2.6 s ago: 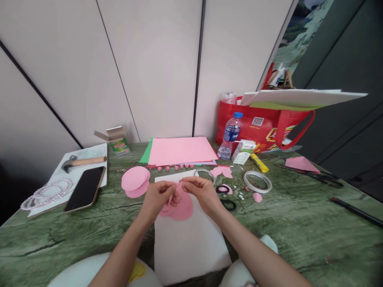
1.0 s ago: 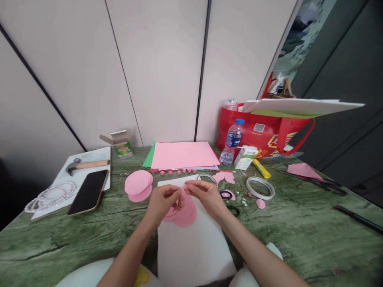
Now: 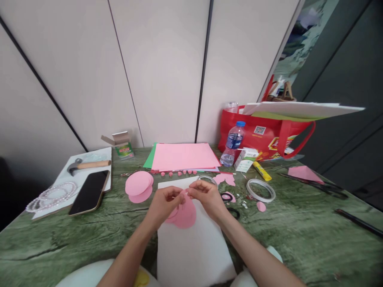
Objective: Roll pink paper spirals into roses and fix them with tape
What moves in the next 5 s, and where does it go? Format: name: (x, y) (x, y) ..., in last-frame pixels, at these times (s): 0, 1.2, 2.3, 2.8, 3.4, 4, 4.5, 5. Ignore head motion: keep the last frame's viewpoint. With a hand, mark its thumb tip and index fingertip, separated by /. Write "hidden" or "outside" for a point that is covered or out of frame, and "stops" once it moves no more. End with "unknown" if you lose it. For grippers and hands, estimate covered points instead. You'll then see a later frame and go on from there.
pink paper spiral strip: (186, 194) (185, 202) (186, 199) (187, 200) (187, 200) (189, 201) (189, 200) (185, 197)
right hand: (189, 191)/(191, 188) (188, 195)/(190, 192) (191, 191)/(186, 186) (189, 194)/(189, 192) (189, 193)/(189, 189) (190, 193)/(189, 190) (190, 192)/(187, 188) (186, 203)/(190, 192)

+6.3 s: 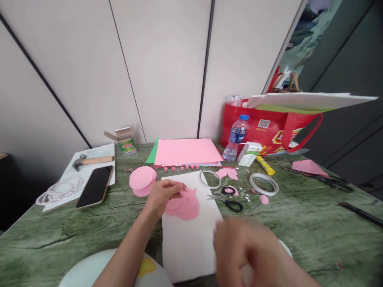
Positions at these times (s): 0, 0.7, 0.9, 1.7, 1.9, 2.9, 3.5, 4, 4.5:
pink paper spiral strip: (186, 191) (191, 188) (190, 186) (185, 185) (185, 184) (187, 184) (189, 184) stops
left hand: (184, 185)/(184, 186) (190, 190)/(187, 182) (193, 192)/(190, 181) (185, 181)/(183, 184) (186, 182)/(184, 184) (189, 184)/(188, 180) (190, 185)/(191, 182) (192, 187)/(196, 184) (191, 187)/(196, 185)
right hand: outside (193, 182)/(194, 186) (193, 182)/(192, 185) (183, 190)/(183, 193) (184, 191)/(181, 193) (191, 183)/(188, 184) (191, 185)/(188, 186) stops

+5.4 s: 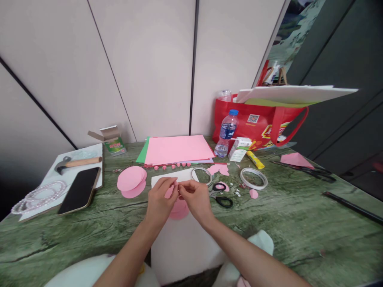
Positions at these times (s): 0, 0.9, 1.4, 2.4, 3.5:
pink paper spiral strip: (177, 185) (178, 184) (176, 183) (176, 181) (169, 182)
left hand: (176, 186)/(179, 180) (177, 188)/(178, 172) (177, 185)/(177, 178) (178, 184)/(178, 174) (171, 182)/(170, 175)
right hand: (179, 186)/(176, 187) (180, 184)/(177, 185) (178, 186)/(175, 185) (179, 184)/(176, 184) (199, 185)/(197, 185)

